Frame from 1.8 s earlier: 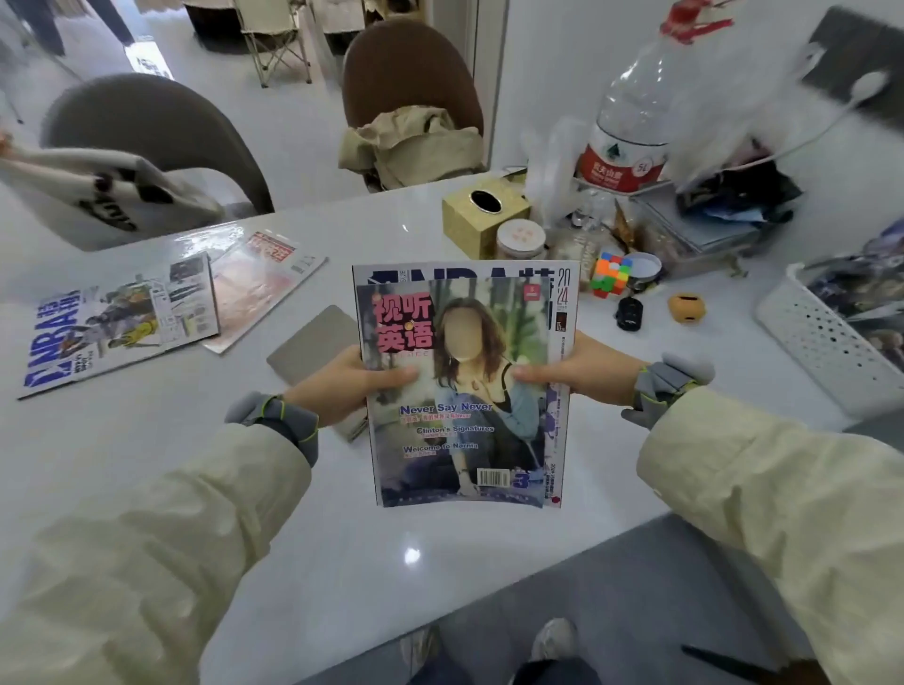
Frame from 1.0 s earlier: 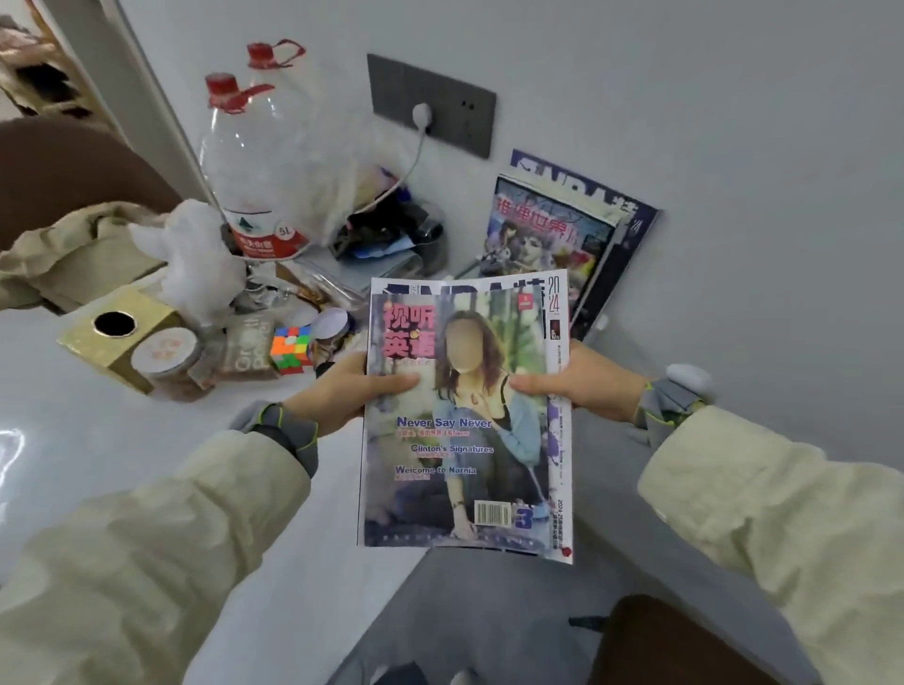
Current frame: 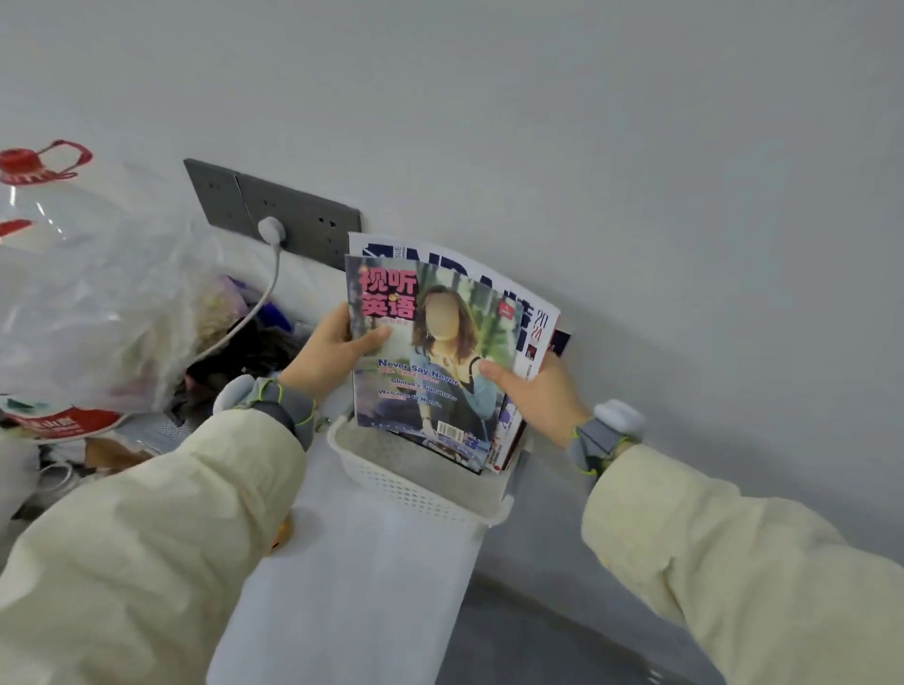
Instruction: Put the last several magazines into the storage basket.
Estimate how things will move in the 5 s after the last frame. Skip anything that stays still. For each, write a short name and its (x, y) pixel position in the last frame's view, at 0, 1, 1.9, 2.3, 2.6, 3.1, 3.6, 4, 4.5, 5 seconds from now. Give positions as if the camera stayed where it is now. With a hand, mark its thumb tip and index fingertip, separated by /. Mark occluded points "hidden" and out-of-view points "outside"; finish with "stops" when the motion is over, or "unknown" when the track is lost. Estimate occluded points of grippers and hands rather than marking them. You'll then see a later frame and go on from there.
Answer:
English magazine with woman on cover: (431, 364) (447, 393) (447, 394) (448, 396) (451, 393) (457, 397) (455, 401) (444, 416) (440, 408) (444, 401)
NBA magazine with big red 3: (459, 275) (463, 325) (481, 296) (519, 220) (566, 100) (581, 120) (577, 155) (524, 224) (470, 330) (450, 319)
left hand: (386, 329)/(384, 311) (401, 375)/(383, 349) (408, 358)/(382, 354) (391, 363)/(376, 374) (411, 342)/(382, 332) (429, 382)/(428, 311) (421, 367)/(424, 312) (408, 382)/(416, 335) (402, 364)/(389, 330) (404, 361)/(395, 315)
right hand: (479, 360)/(485, 353) (516, 341)/(518, 362) (502, 206)/(512, 217) (580, 81)/(581, 86) outside outside outside (573, 62)/(583, 64) (486, 271)/(498, 286) (480, 316)/(487, 316)

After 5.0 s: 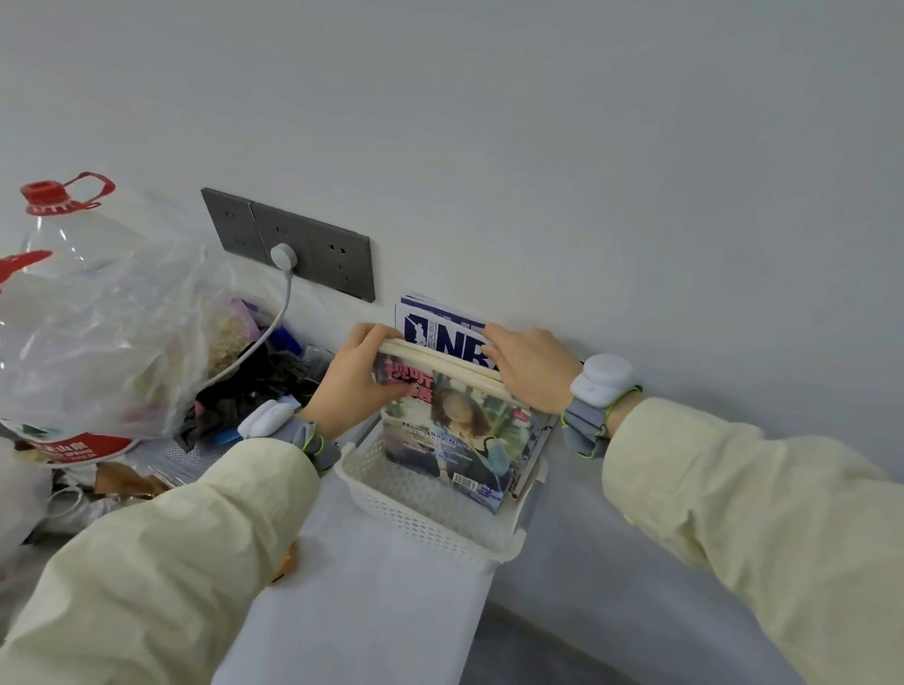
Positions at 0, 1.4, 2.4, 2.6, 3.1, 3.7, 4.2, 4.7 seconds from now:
English magazine with woman on cover: (452, 431) (459, 421) (452, 418) (451, 419) (483, 344) (556, 168) (536, 242) (454, 350)
NBA magazine with big red 3: (459, 346) (491, 347) (452, 326) stops
left hand: (411, 389)/(403, 341) (425, 373)/(413, 331) (421, 371)/(411, 359) (422, 367)/(413, 361) (390, 318)/(420, 351) (399, 330)/(406, 331) (403, 337)/(397, 353) (404, 328)/(396, 339)
right hand: (489, 344)/(496, 343) (541, 446)/(555, 455) (474, 380)/(485, 356) (478, 372)/(478, 351) (527, 275)/(526, 258) (636, 16)/outside (594, 97)/(615, 65) (478, 308)/(480, 302)

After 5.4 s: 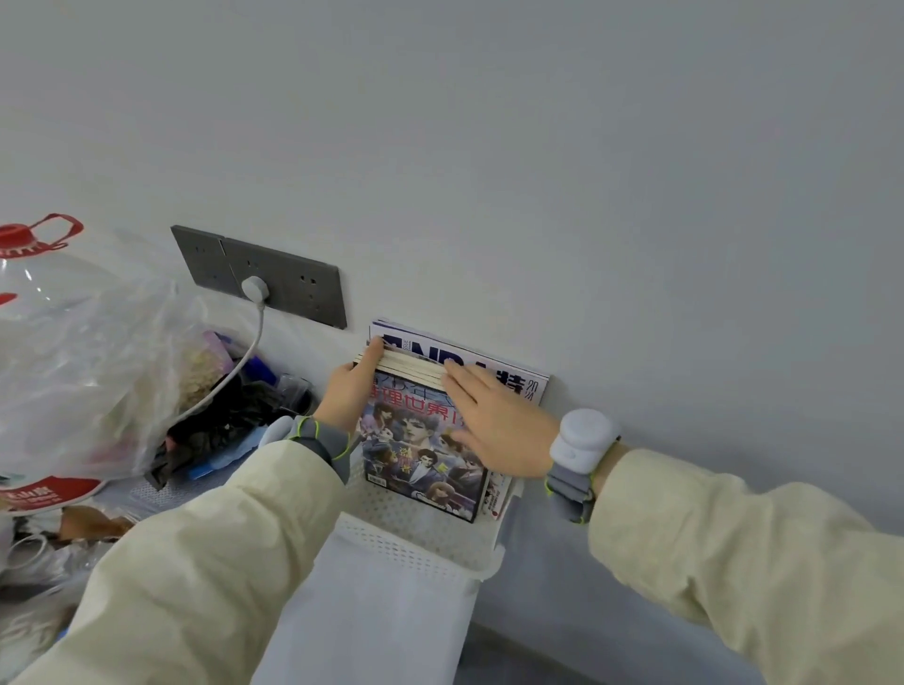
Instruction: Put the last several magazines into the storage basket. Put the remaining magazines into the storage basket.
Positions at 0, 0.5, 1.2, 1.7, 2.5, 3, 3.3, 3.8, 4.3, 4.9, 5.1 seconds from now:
NBA magazine with big red 3: (459, 359) (457, 364) (463, 363) (459, 363) (431, 382) stops
bunch of small anime-cover magazines: (424, 443) (436, 447) (437, 444) (430, 443) outside stops
left hand: (379, 337)/(389, 370) (364, 333)/(385, 365) (365, 333)/(386, 357) (362, 322)/(385, 356) (247, 581)/(261, 580) outside outside unknown
right hand: (454, 423)/(442, 371) (487, 425)/(514, 400) (509, 424)/(554, 453) (517, 439)/(524, 433) (427, 561)/(461, 560) outside outside outside unknown

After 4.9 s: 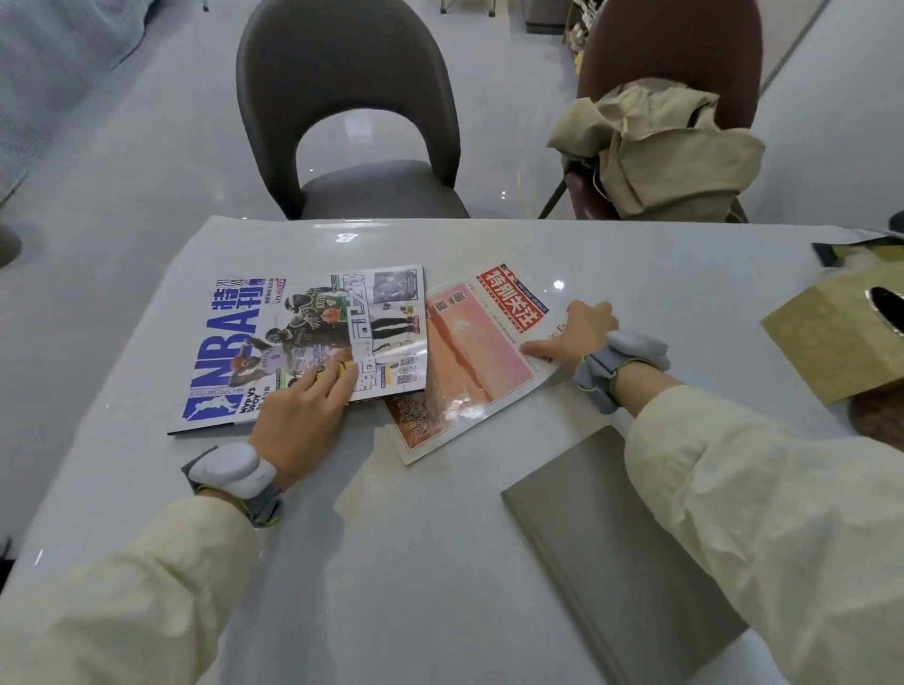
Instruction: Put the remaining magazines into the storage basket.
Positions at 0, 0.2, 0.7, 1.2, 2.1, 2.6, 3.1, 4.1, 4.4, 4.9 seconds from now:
NBA playoffs magazine with blue title: (307, 343) (320, 358) (447, 434) outside outside outside outside outside outside outside
pink Special Focus magazine: (466, 356) (473, 367) (606, 365) outside outside outside outside outside outside outside
left hand: (321, 423)/(334, 383) (332, 440)/(353, 399) (441, 514)/(477, 474) outside outside outside outside outside outside outside
right hand: (518, 343)/(561, 326) (533, 361)/(558, 350) (717, 346)/(752, 347) outside unknown

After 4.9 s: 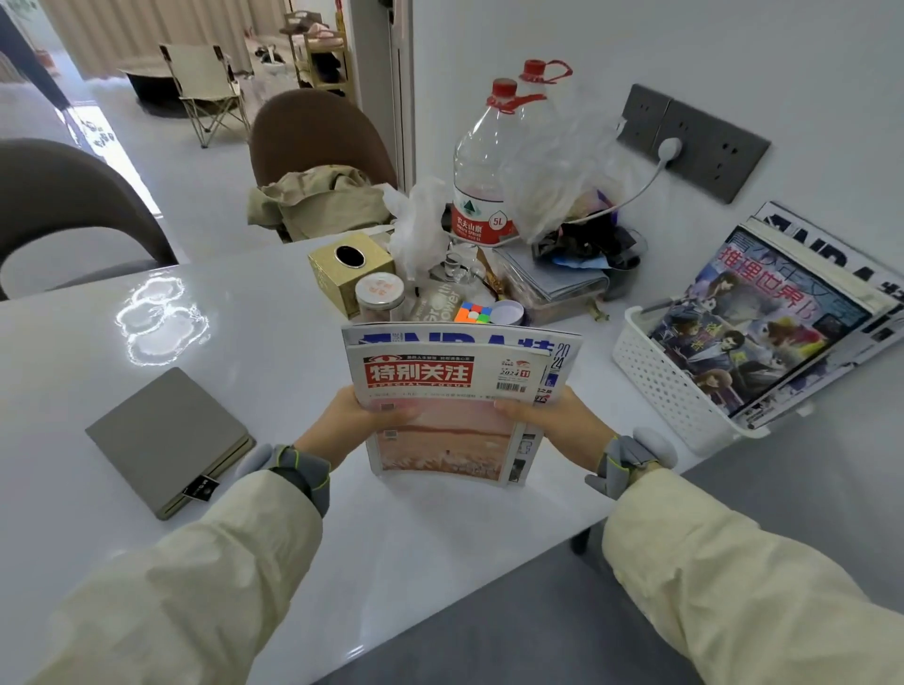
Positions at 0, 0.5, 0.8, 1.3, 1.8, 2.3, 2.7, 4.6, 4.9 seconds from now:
NBA playoffs magazine with blue title: (463, 340) (521, 312) (678, 270) outside (834, 221) (785, 278) (801, 269) hidden outside
pink Special Focus magazine: (446, 417) (493, 417) (620, 390) (828, 294) (772, 291) (742, 324) (742, 322) hidden (760, 328)
left hand: (418, 404)/(414, 377) (465, 392)/(465, 379) (584, 359)/(585, 343) (807, 259)/(803, 246) (759, 262)/(766, 248) (721, 300)/(716, 290) (741, 289)/(741, 271) unknown
right hand: (493, 403)/(489, 378) (549, 421)/(542, 386) (689, 400)/(697, 354) outside (826, 311)/(822, 298) (819, 334)/(808, 330) (875, 288)/(875, 300) unknown

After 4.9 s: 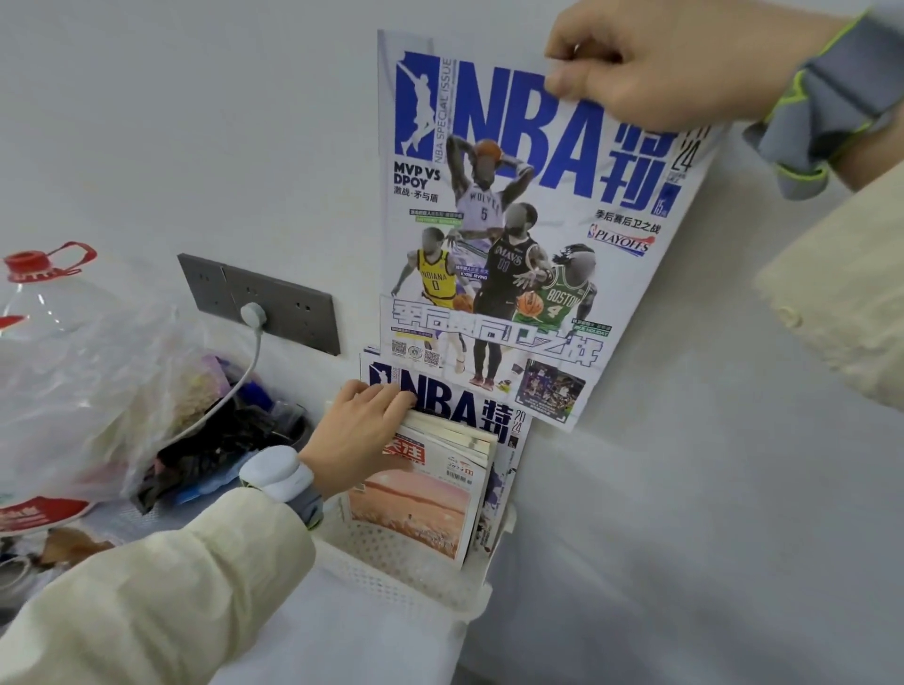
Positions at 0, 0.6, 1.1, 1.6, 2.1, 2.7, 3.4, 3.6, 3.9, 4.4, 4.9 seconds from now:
NBA playoffs magazine with blue title: (523, 243) (440, 391) (422, 397) (408, 381) stops
pink Special Focus magazine: (421, 487) (413, 497) (415, 490) (415, 483) (405, 480) (429, 385) (492, 279) (471, 310) (425, 383) hidden hidden
bunch of small anime-cover magazines: hidden hidden hidden hidden hidden (409, 500) (416, 489) (414, 490) (415, 479) (413, 477) (410, 471)
left hand: (408, 478)/(403, 414) (392, 487)/(390, 438) (406, 466)/(412, 407) (393, 447)/(371, 375) (373, 438)/(360, 414) (381, 448)/(338, 364) (393, 462)/(382, 408) (384, 475)/(374, 416) (389, 454)/(365, 378) (396, 449)/(365, 400) (395, 438)/(375, 395)
right hand: (541, 84)/(557, 74) (454, 311)/(454, 314) (450, 390)/(431, 371) (424, 413)/(414, 400) (424, 441)/(416, 409) (450, 273)/(462, 275) (498, 135)/(517, 133) (473, 177)/(488, 176) (427, 319)/(441, 322) (442, 403)/(399, 386) (432, 432)/(419, 401)

